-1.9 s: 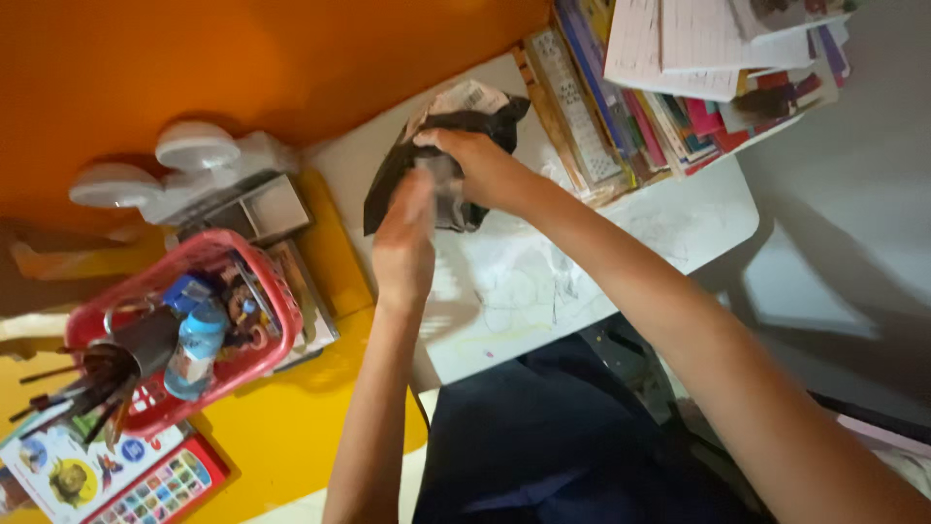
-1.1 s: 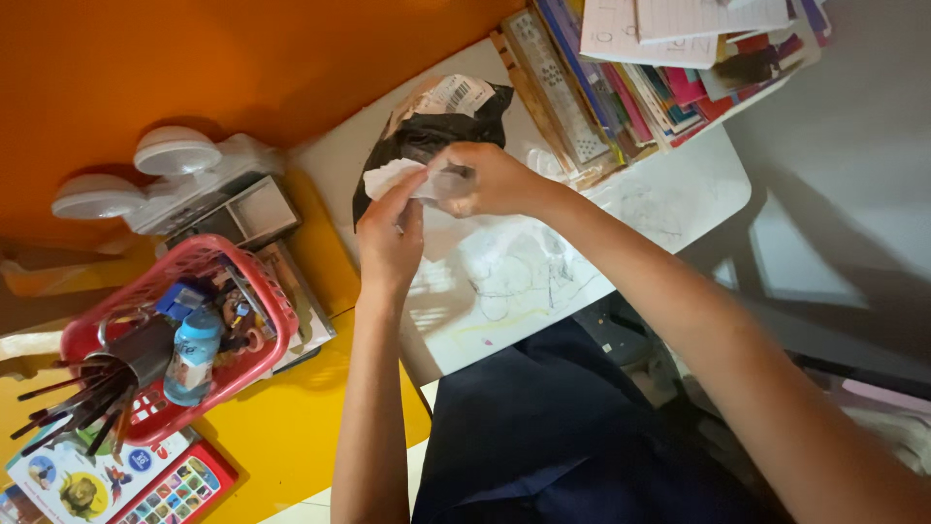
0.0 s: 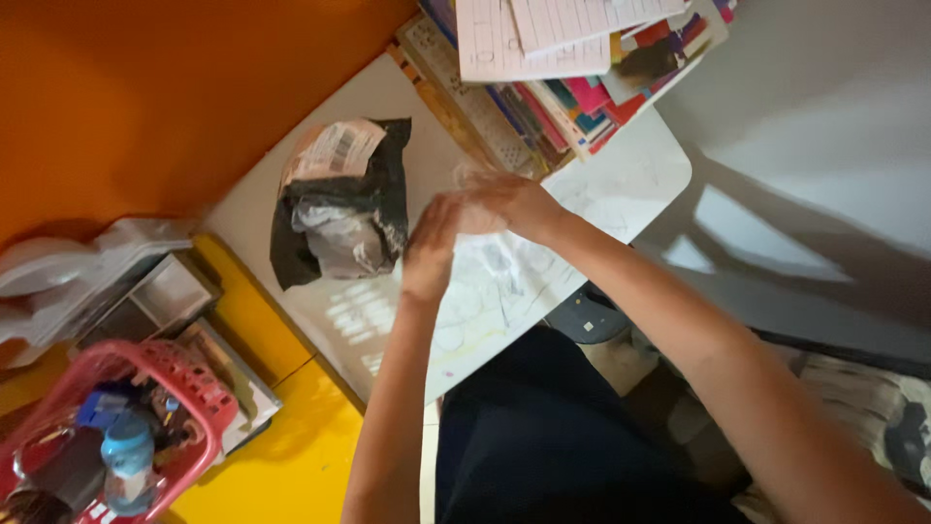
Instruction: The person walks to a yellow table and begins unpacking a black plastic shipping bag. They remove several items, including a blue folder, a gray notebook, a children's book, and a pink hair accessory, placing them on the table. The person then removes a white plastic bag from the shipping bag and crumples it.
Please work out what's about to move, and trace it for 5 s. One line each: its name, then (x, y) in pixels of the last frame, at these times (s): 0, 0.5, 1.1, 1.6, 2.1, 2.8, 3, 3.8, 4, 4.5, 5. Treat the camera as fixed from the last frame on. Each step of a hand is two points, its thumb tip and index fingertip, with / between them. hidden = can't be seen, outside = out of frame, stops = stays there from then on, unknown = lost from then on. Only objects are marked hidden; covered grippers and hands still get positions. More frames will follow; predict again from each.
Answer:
white tissue: (477, 211) (455, 187) (486, 226) (492, 220) (509, 244) (536, 216) (596, 211) (493, 243) (564, 236) (586, 220) (646, 217)
left hand: (445, 232)/(457, 204) (423, 206)/(433, 173) (443, 249)/(465, 218) (453, 236)/(472, 204) (489, 251)/(502, 234) (492, 241)/(504, 211) (467, 236)/(470, 203) (454, 248)/(455, 220) (475, 227)/(469, 189) (495, 247)/(498, 218) (501, 251)/(498, 219)
right hand: (483, 209)/(466, 197) (467, 182)/(444, 174) (502, 226)/(472, 211) (515, 230)/(495, 215) (522, 272)/(513, 245) (577, 264)/(556, 231) (604, 258)/(596, 216) (506, 263)/(501, 236) (564, 248)/(555, 241) (589, 233)/(580, 233) (636, 229)/(623, 238)

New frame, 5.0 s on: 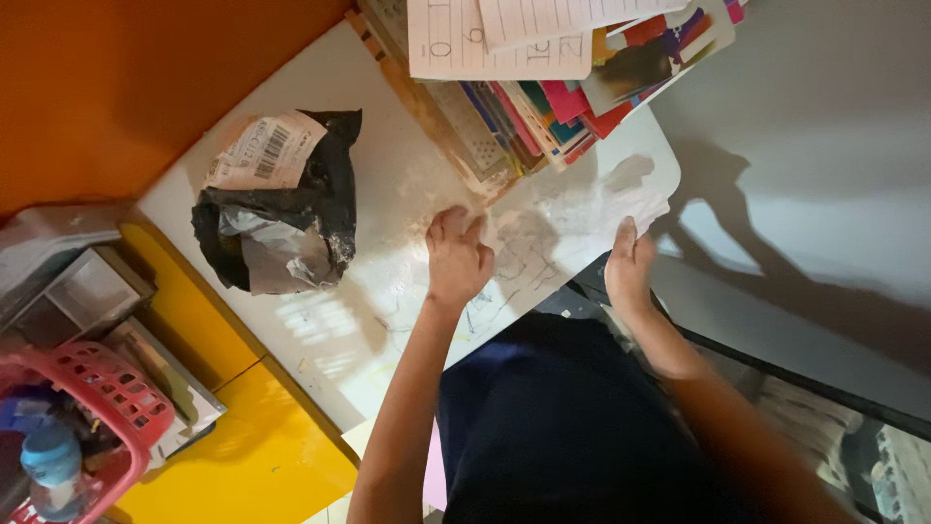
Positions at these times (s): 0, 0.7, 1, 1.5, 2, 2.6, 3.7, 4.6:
white tissue: (637, 208) (619, 214) (609, 215) (613, 214) (523, 211) (545, 252) (429, 251) (437, 253)
left hand: (480, 244)/(477, 209) (460, 232)/(478, 199) (475, 213)/(499, 181) (462, 219)/(483, 185) (402, 262)/(387, 227) (447, 253)/(438, 215) (410, 289)/(407, 260) (432, 278)/(428, 236)
right hand: (625, 221)/(611, 230) (610, 227)/(597, 226) (603, 224)/(587, 230) (604, 224)/(588, 224) (504, 250)/(498, 217) (552, 263)/(537, 263) (475, 260)/(444, 243) (447, 248)/(442, 237)

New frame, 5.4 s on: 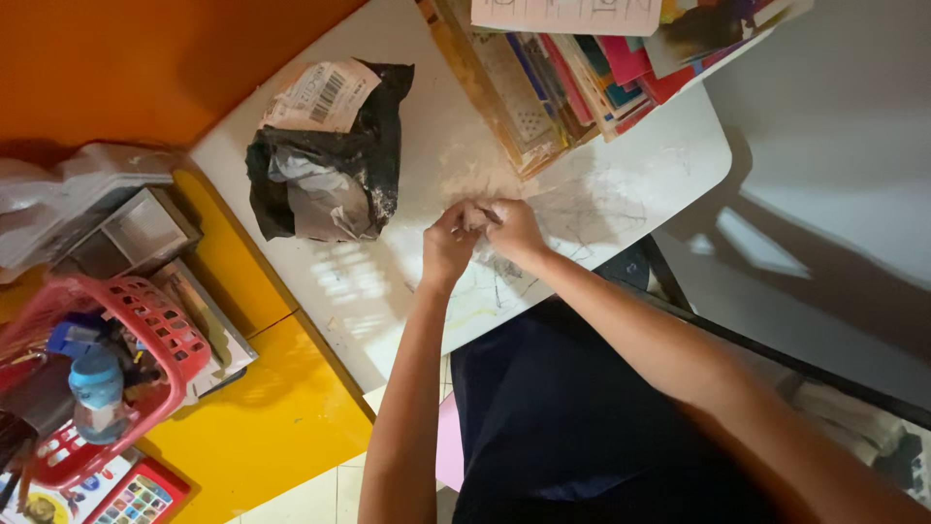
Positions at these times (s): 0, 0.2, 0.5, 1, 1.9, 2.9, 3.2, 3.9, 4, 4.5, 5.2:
white tissue: (479, 220) (480, 216) (478, 219) (306, 176) (288, 172) (287, 153) (306, 137) (498, 198) (478, 196) (453, 156) (465, 179)
left hand: (477, 231)/(469, 203) (480, 228)/(472, 199) (473, 228)/(469, 194) (322, 195)/(300, 163) (307, 196)/(274, 167) (288, 173)/(280, 148) (287, 156)/(249, 116) (465, 200)/(481, 186) (447, 202)/(464, 181) (420, 169)/(439, 138) (432, 182)/(453, 155)
right hand: (490, 222)/(471, 200) (497, 223)/(473, 201) (484, 217)/(464, 201) (319, 180)/(305, 168) (321, 171)/(302, 162) (337, 186)/(294, 139) (340, 143)/(332, 119) (508, 195)/(494, 174) (491, 200)/(481, 175) (461, 149)/(443, 135) (477, 180)/(461, 160)

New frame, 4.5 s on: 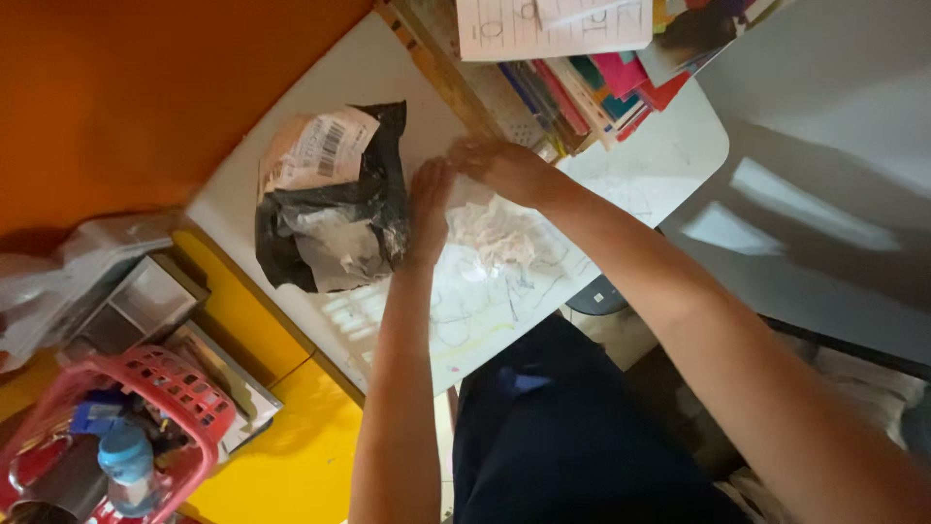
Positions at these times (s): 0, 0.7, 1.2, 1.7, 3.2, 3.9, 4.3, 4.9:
white tissue: (468, 182) (483, 204) (515, 224) (583, 206) (518, 247) (515, 251) (480, 243) (489, 261)
left hand: (435, 198)/(451, 165) (449, 210)/(467, 181) (482, 222)/(495, 196) (562, 204)/(581, 181) (474, 246)/(505, 223) (501, 240)/(519, 235) (445, 234)/(475, 214) (482, 272)/(479, 241)
right hand: (476, 174)/(455, 163) (495, 204)/(477, 185) (519, 243)/(503, 222) (579, 233)/(576, 213) (521, 269)/(511, 237) (528, 280)/(525, 239) (503, 242)/(483, 209) (515, 277)/(491, 243)

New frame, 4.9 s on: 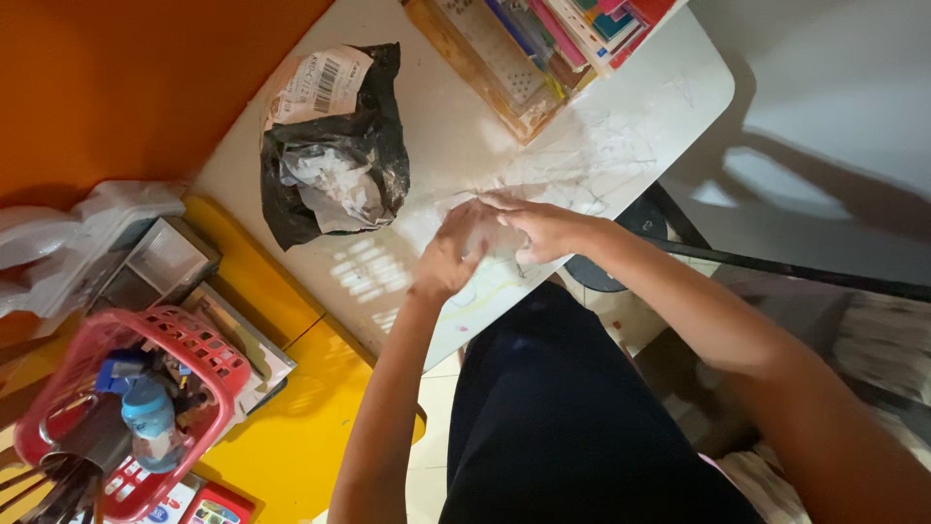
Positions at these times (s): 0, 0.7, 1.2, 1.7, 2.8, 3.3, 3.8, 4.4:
white tissue: (490, 230) (484, 223) (490, 225) (485, 228) (335, 167) (324, 178) (323, 165) (452, 170)
left hand: (483, 240)/(479, 208) (478, 254)/(476, 203) (481, 240)/(482, 210) (483, 231)/(479, 212) (331, 189)/(310, 159) (327, 190)/(305, 160) (321, 210)/(324, 167) (442, 196)/(452, 161)
right hand: (517, 247)/(492, 212) (506, 241)/(500, 222) (500, 230)/(497, 218) (488, 225)/(484, 214) (373, 153)/(362, 141) (367, 179)/(334, 162) (379, 168)/(355, 131) (476, 211)/(451, 148)

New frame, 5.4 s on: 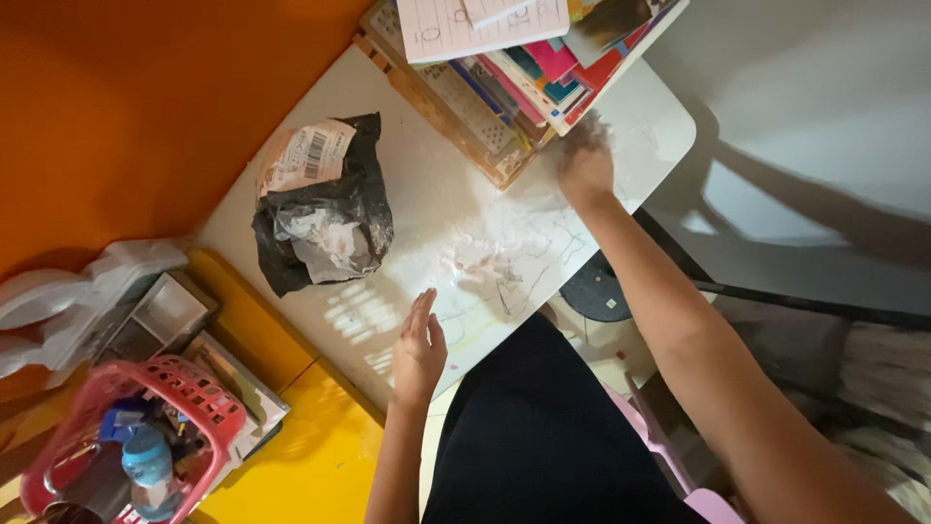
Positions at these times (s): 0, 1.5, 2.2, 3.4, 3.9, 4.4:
white tissue: (585, 138) (457, 222) (417, 271) (502, 252) (432, 293) (455, 288)
left hand: (431, 317)/(432, 292) (398, 354)/(392, 331) (393, 355)/(388, 331) (391, 349)/(388, 327) (425, 319)/(419, 293) (449, 311)/(444, 282)
right hand: (570, 155)/(570, 129) (474, 248)/(447, 221) (431, 270)/(415, 263) (505, 273)/(482, 249) (467, 321)/(443, 290) (468, 299)/(459, 281)

